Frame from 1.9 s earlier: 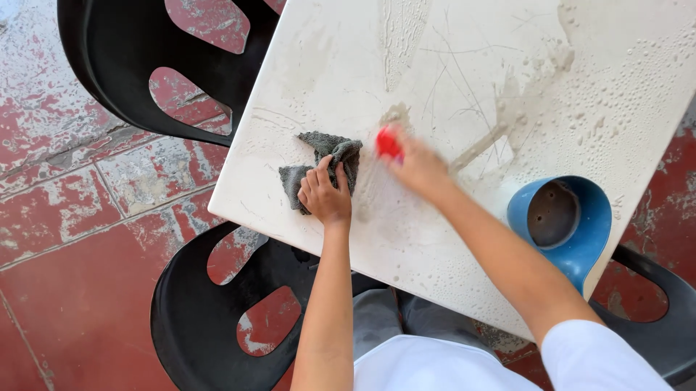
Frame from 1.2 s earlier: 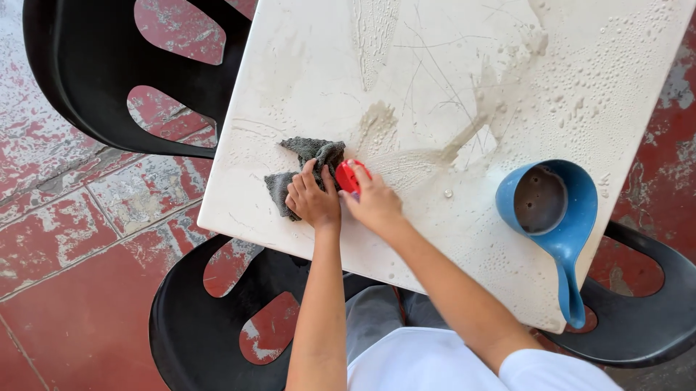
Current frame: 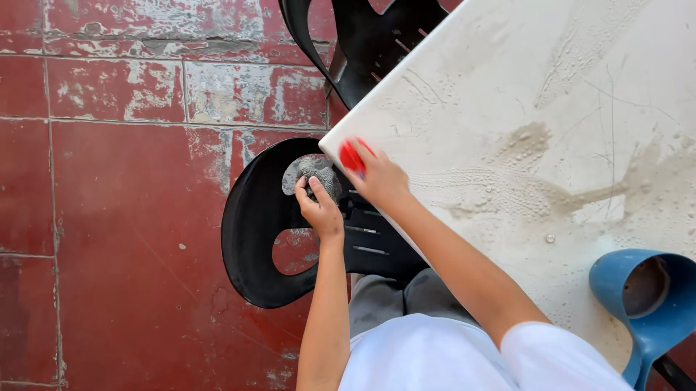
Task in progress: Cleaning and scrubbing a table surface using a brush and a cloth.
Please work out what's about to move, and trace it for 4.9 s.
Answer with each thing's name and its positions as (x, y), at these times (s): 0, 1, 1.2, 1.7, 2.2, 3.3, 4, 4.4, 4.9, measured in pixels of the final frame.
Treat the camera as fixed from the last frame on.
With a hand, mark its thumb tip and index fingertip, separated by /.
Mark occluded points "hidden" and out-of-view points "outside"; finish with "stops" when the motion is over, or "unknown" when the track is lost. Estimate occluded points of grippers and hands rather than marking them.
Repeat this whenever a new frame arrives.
red scrub brush: (356, 159) (371, 185) (419, 144) (372, 176) (360, 175) (371, 129) (354, 165) (367, 176) (360, 178)
dark gray cloth: (315, 179) (321, 181) (330, 171) (338, 140) (321, 126) (321, 134) (327, 131) stops
left hand: (313, 179)/(308, 176) (317, 182)/(311, 174) (327, 178)/(321, 170) (325, 132)/(324, 129) (312, 116)/(310, 112) (333, 129)/(330, 124) (336, 129)/(334, 122) (334, 128)/(332, 121) (331, 126)/(327, 119)
right hand: (346, 171)/(355, 140) (367, 191)/(379, 159) (397, 158)/(417, 131) (366, 177)/(383, 151) (348, 187)/(360, 157) (357, 138)/(376, 113) (344, 181)/(356, 146) (356, 190)/(368, 159) (347, 194)/(359, 161)

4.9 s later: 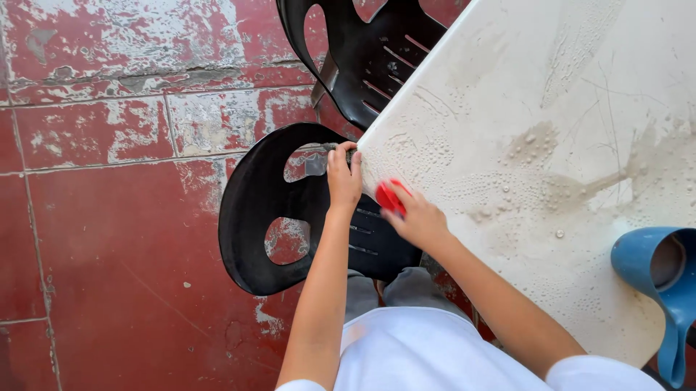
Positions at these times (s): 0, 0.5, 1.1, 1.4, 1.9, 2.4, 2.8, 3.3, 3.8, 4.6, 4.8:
red scrub brush: (393, 199) (392, 164) (383, 188) (379, 188) (394, 150) (383, 162) (374, 156) (376, 173) (391, 166) (415, 183) (412, 125)
left hand: (356, 152)/(350, 144) (368, 159)/(355, 143) (361, 167)/(356, 144) (361, 169)/(357, 142) (359, 173)/(358, 144) (360, 173)/(358, 145) (358, 171)/(356, 144) (359, 171)/(358, 142) (359, 171)/(360, 143) (364, 171)/(362, 143) (374, 171)/(374, 145)
right hand: (382, 216)/(389, 182) (385, 175)/(392, 144) (375, 193)/(381, 165) (374, 196)/(378, 165) (385, 170)/(387, 139) (376, 180)/(385, 150) (366, 174)/(379, 142) (373, 183)/(389, 156) (381, 172)/(395, 144) (403, 180)/(422, 153) (398, 135)/(421, 113)

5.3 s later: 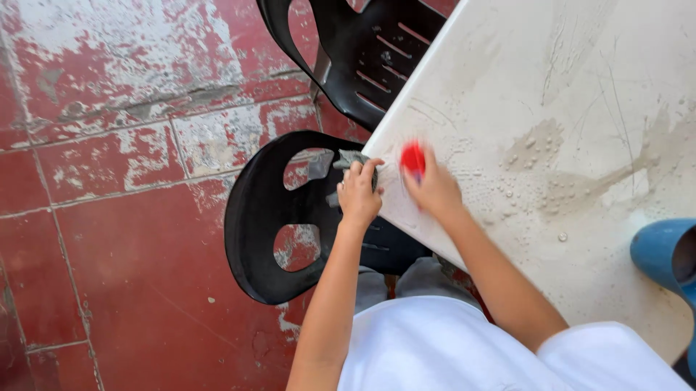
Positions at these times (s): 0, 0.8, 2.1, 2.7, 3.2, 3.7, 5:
red scrub brush: (414, 164) (411, 164) (415, 156) (444, 174) (499, 203) (524, 256) (577, 263)
dark gray cloth: (357, 167) (360, 165) (362, 163) (365, 163) (370, 162) (478, 215) (582, 189)
left hand: (380, 192)/(380, 164) (385, 188)/(385, 160) (385, 186)/(386, 157) (386, 189)/(387, 159) (387, 183)/(388, 155) (495, 242)/(508, 223) (557, 215)/(585, 192)
right hand: (404, 172)/(425, 145) (399, 170)/(420, 142) (412, 165)/(435, 140) (432, 181)/(456, 160) (486, 205)/(516, 191) (517, 254)/(548, 243) (590, 260)/(597, 252)

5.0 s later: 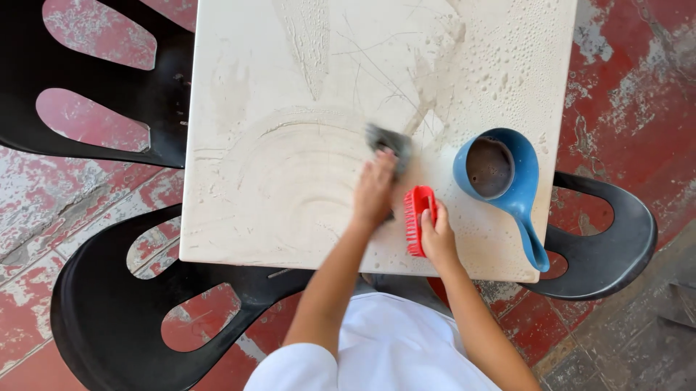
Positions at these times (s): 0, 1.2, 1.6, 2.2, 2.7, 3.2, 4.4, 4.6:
red scrub brush: (420, 218) (324, 178) (324, 145) (323, 194) (325, 186) (327, 148) (351, 213) (332, 148)
dark gray cloth: (389, 154) (256, 162) (256, 161) (255, 162) (255, 162) (256, 163) (250, 173) (250, 172)
left hand: (384, 185)/(391, 157) (260, 190)/(249, 166) (262, 193)/(250, 169) (261, 191)/(249, 166) (261, 193)/(249, 167) (261, 193)/(249, 167) (252, 196)/(239, 172) (250, 198)/(234, 175)
right hand: (424, 212)/(433, 199) (318, 177)/(331, 145) (315, 155)/(333, 125) (316, 206)/(330, 175) (319, 199)/(327, 169) (317, 157)/(329, 129) (347, 221)/(357, 187) (321, 159)/(333, 130)

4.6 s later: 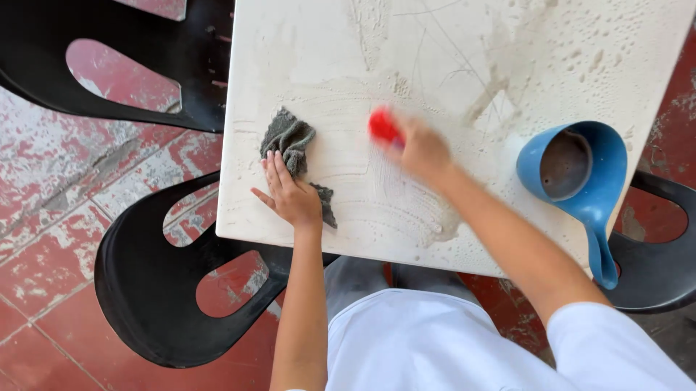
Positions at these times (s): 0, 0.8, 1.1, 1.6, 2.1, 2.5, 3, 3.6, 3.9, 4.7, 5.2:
red scrub brush: (386, 130) (392, 105) (384, 143) (383, 113) (376, 169) (377, 177) (377, 185) (474, 180) (447, 185) (394, 193) (373, 220)
dark gray cloth: (291, 150) (293, 152) (292, 150) (290, 149) (291, 152) (291, 151) (289, 147) (451, 133) (390, 144) (278, 155) (313, 154)
left hand: (290, 178)/(275, 152) (292, 181)/(277, 154) (290, 182)/(275, 154) (290, 181)/(275, 154) (291, 179)/(276, 153) (289, 178)/(276, 152) (292, 176)/(275, 152) (440, 171)/(439, 144) (374, 159)/(374, 129) (279, 178)/(267, 153) (311, 182)/(306, 153)
right hand: (373, 143)/(388, 109) (382, 129)/(390, 91) (377, 163)/(377, 126) (372, 140)/(379, 102) (366, 182)/(374, 145) (363, 186)/(383, 151) (363, 196)/(381, 165) (460, 173)/(482, 156) (431, 181)/(452, 157) (384, 197)/(409, 178) (362, 233)/(378, 200)

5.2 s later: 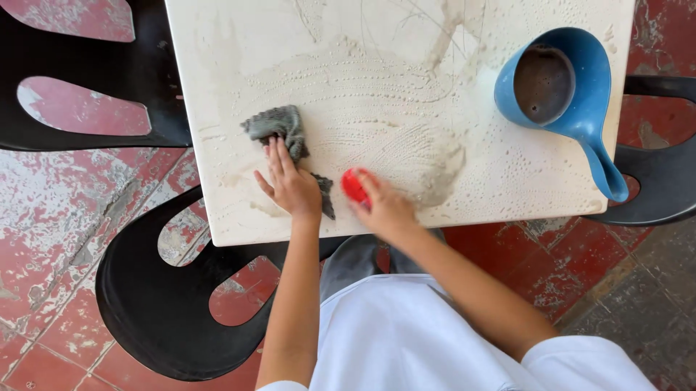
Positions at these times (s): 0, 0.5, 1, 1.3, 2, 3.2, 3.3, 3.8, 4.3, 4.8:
red scrub brush: (359, 190) (412, 137) (381, 189) (389, 144) (374, 128) (452, 186) (481, 201) (510, 205) (364, 192) (383, 187)
dark gray cloth: (283, 139) (292, 135) (307, 138) (312, 142) (314, 144) (321, 136) (358, 131) (429, 143) (284, 157) (285, 157)
left hand: (290, 168)/(275, 140) (301, 167)/(287, 139) (317, 168)/(302, 141) (322, 173)/(308, 147) (325, 174)/(311, 149) (332, 160)/(320, 134) (366, 156)/(356, 129) (407, 169)/(412, 135) (285, 184)/(269, 161) (288, 188)/(275, 161)
right hand: (351, 205)/(359, 169) (388, 157)/(409, 127) (384, 194)/(381, 156) (380, 158)/(385, 122) (366, 146)/(374, 111) (441, 198)/(461, 157) (469, 207)/(490, 169) (499, 206)/(528, 174) (360, 198)/(376, 175) (373, 190)/(395, 167)

